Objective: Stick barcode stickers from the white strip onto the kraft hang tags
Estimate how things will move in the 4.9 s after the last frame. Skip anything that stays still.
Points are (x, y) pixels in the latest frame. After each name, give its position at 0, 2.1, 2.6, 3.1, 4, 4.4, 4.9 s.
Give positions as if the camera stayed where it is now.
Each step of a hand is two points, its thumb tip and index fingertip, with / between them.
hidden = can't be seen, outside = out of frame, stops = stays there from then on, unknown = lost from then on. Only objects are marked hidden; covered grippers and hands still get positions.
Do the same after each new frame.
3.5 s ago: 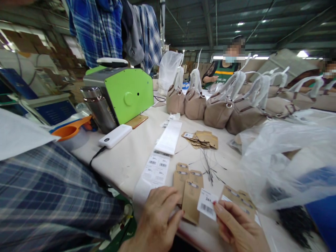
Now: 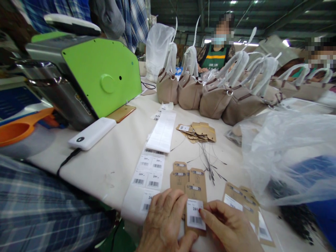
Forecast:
left hand: (188, 224)/(186, 197) (181, 223)/(189, 196) (183, 226)/(189, 196) (184, 227)/(190, 198) (190, 230)/(192, 198) (202, 241)/(193, 199) (199, 223)/(193, 195)

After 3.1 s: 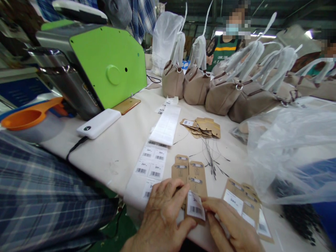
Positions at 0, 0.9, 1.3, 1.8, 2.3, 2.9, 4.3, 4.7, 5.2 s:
white barcode sticker: (195, 206) (194, 207) (193, 205) (193, 205) (192, 204) (192, 202) (192, 201) (192, 198) (192, 195)
left hand: (183, 216)/(190, 189) (189, 220)/(192, 190) (200, 230)/(193, 191) (198, 214)/(193, 188) (197, 212)/(194, 186) (199, 210)/(193, 188) (192, 208)/(192, 188) stops
right hand: (211, 215)/(201, 210) (205, 214)/(196, 213) (204, 208)/(196, 211) unknown

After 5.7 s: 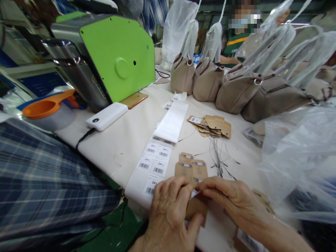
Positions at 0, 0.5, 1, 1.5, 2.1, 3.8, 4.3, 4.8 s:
white barcode sticker: (195, 193) (198, 188) (205, 194) (217, 227) (217, 250) hidden hidden hidden
kraft hang tag: (197, 203) (197, 203) (197, 202) (201, 202) (201, 205) (199, 204) (219, 232) (229, 240)
left hand: (192, 209)/(195, 187) (191, 211)/(194, 187) (191, 210)/(192, 186) (184, 206)/(191, 193) (196, 216)/(193, 233) (185, 211)/(187, 209) (201, 238)/(207, 244) outside
right hand: (204, 190)/(198, 193) (205, 185)/(198, 189) (223, 196)/(211, 192) (237, 225)/(229, 223) outside/(235, 249) unknown

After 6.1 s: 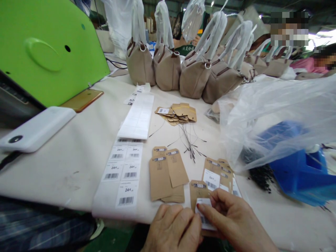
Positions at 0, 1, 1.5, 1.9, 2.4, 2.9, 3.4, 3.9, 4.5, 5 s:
right hand: (201, 203)/(211, 213) (198, 199)/(212, 209) (197, 199)/(210, 211) (197, 198)/(210, 211) (195, 200)/(209, 211) (197, 200)/(210, 211) (200, 199)/(208, 211) (203, 200)/(207, 212) (208, 207)/(208, 206) (208, 224)/(202, 202)

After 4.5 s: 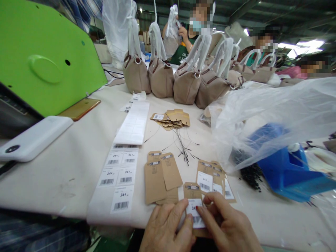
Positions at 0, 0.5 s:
right hand: (201, 208)/(202, 208) (201, 224)/(196, 204)

